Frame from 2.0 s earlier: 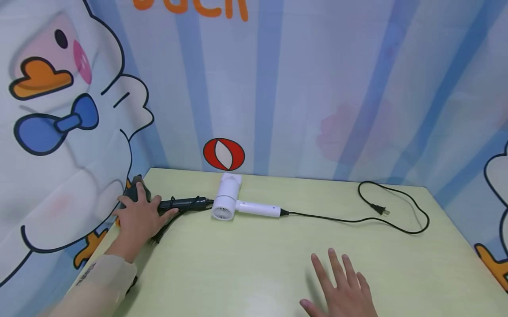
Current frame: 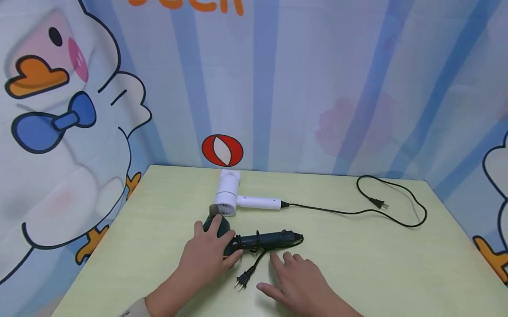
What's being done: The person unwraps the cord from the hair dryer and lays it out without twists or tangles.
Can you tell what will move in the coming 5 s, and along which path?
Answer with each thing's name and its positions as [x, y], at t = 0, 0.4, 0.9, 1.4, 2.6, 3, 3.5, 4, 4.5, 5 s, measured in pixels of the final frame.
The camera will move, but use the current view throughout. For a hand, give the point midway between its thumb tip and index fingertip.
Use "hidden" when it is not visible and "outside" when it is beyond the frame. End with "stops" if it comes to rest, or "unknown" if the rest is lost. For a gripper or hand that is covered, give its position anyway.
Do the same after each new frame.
dark green and orange hair dryer with cord: [237, 242] [251, 244] [255, 244] [255, 243] [244, 243] [243, 242] [239, 241] [234, 244] [234, 249] [234, 253]
left hand: [238, 237] [250, 237] [255, 237] [255, 237] [235, 218] [235, 215] [233, 216] [230, 219] [230, 219] [232, 223]
right hand: [265, 264] [267, 260] [265, 261] [264, 261] [286, 282] [284, 288] [288, 292] [304, 276] [317, 255] [320, 238]

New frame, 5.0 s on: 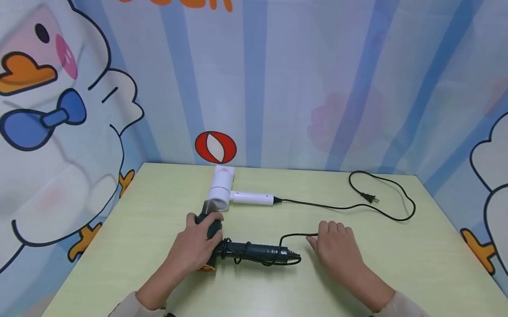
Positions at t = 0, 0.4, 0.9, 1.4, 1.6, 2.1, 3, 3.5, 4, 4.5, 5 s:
dark green and orange hair dryer with cord: [227, 248] [228, 250] [228, 247] [227, 244] [228, 244] [225, 239] [224, 234] [224, 234] [223, 235] stops
left hand: [224, 219] [225, 221] [226, 218] [225, 216] [225, 215] [223, 211] stops
right hand: [311, 233] [309, 225] [309, 216] [306, 216] [303, 220] [298, 233] [301, 248] [307, 244] [310, 237] [315, 225] [317, 216]

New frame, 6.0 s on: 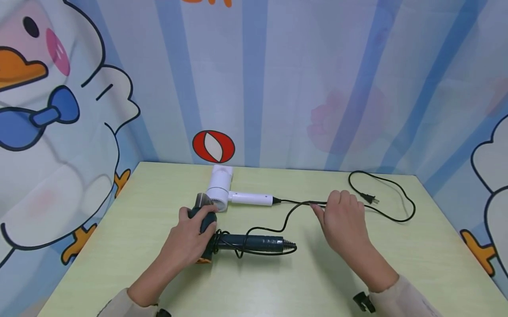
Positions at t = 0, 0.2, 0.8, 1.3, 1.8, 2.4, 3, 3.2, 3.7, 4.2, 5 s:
right hand: [317, 206] [317, 207] [317, 215] [314, 236] [311, 244] [313, 245] [319, 238] [321, 235] [323, 226] [324, 219] [326, 209]

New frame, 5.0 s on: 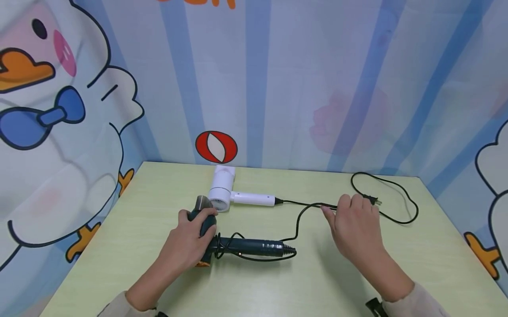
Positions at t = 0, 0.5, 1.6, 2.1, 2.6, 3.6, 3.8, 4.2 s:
dark green and orange hair dryer with cord: [220, 244] [219, 243] [218, 241] [218, 241] [217, 240] [211, 237] stops
left hand: [219, 214] [218, 213] [216, 212] [216, 212] [215, 211] [209, 209] stops
right hand: [328, 209] [332, 209] [332, 223] [334, 223] [335, 227] [338, 255] [340, 258] [344, 259]

